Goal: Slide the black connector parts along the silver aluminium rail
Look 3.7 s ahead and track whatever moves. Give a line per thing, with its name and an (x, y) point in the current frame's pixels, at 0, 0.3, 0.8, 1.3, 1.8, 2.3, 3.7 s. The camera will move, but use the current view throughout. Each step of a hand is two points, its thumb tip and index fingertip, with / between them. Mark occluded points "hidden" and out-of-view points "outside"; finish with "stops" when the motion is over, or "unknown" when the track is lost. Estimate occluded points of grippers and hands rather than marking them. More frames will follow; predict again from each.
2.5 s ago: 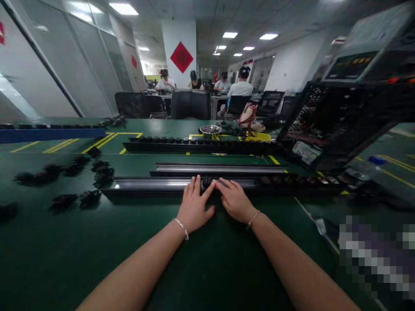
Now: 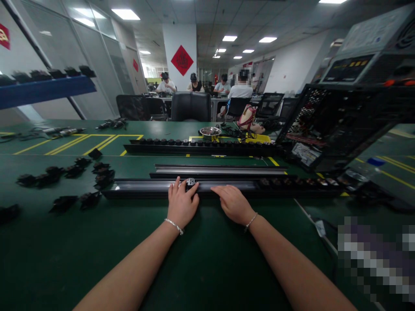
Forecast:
black plastic connector: (191, 182) (187, 182) (183, 183) (178, 182) (174, 182) (168, 182) (144, 181)
left hand: (195, 194)/(198, 183) (191, 191)/(194, 184) (186, 191)/(189, 183) (181, 189)/(185, 184) (176, 188)/(181, 183) (170, 187)/(175, 183) (145, 182)/(151, 181)

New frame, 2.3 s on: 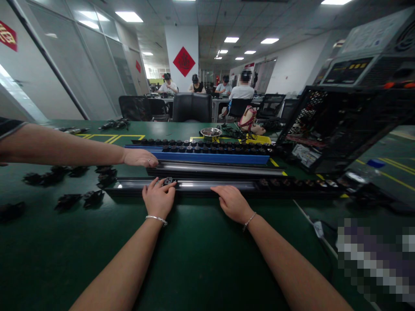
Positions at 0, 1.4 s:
black plastic connector: (168, 181) (145, 180)
left hand: (171, 187)/(175, 183) (146, 182)/(152, 180)

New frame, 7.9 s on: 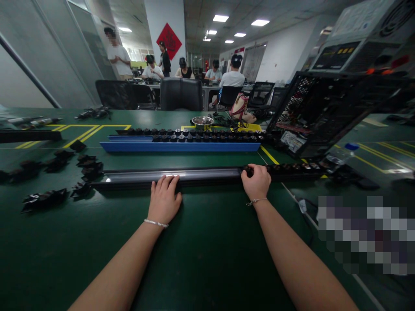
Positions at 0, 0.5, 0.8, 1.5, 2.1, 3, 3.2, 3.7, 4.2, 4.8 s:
black plastic connector: (249, 171) (243, 172) (240, 172) (234, 171) (229, 172) (214, 172) (212, 173) (207, 172) (207, 172) (201, 172)
right hand: (245, 171)/(247, 166) (238, 172)/(240, 168) (236, 172)/(238, 167) (233, 173)/(234, 167) (232, 174)/(229, 168) (220, 183)/(216, 169) (219, 184)/(214, 169) (216, 189)/(210, 171) (214, 190)/(210, 176) (209, 191)/(205, 175)

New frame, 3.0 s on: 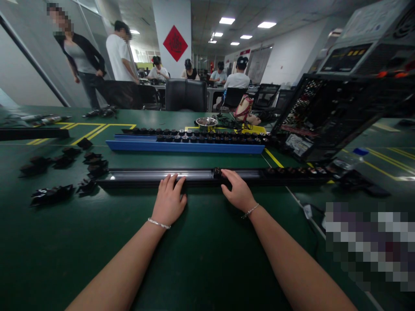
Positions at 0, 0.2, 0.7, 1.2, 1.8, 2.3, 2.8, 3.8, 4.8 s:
black plastic connector: (217, 174) (215, 174) (210, 173) (210, 174) (204, 173) (201, 173) (200, 173) (194, 173) (189, 172)
left hand: (183, 193)/(184, 177) (183, 193)/(184, 177) (183, 193)/(184, 177) (183, 194)/(185, 177) (185, 194)/(187, 177) (195, 196)/(200, 178) (209, 193)/(209, 173) (205, 187)/(202, 172) (203, 183)/(196, 170)
right hand: (223, 185)/(219, 170) (222, 186)/(217, 171) (218, 191)/(213, 172) (216, 192)/(213, 177) (212, 192)/(208, 176) (211, 192)/(205, 175) (215, 189)/(210, 171) (219, 186)/(216, 178) (219, 186)/(216, 179)

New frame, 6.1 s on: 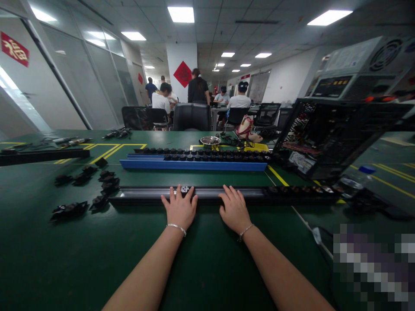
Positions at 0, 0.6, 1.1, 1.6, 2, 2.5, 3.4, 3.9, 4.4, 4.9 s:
black plastic connector: (185, 189) (181, 190) (179, 190) (176, 189) (172, 190) (169, 190) (164, 190) (158, 189) (155, 189) (149, 189)
left hand: (196, 196)/(192, 187) (189, 195)/(190, 189) (186, 194)/(188, 189) (183, 194)/(185, 189) (178, 193)/(181, 189) (174, 192)/(178, 189) (169, 191)/(173, 188) (162, 190)/(165, 188) (160, 189)/(163, 189) (155, 188)/(158, 188)

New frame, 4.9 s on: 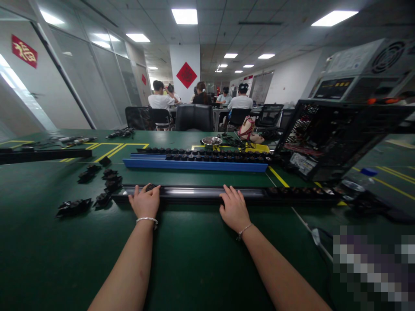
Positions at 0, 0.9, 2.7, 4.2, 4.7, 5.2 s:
black plastic connector: (150, 187) (142, 188) (125, 188) (113, 187) (108, 189) hidden
left hand: (157, 187)/(159, 187) (147, 187)/(150, 186) (132, 188)/(133, 186) (123, 188)/(122, 187) (116, 189)/(115, 187) unknown

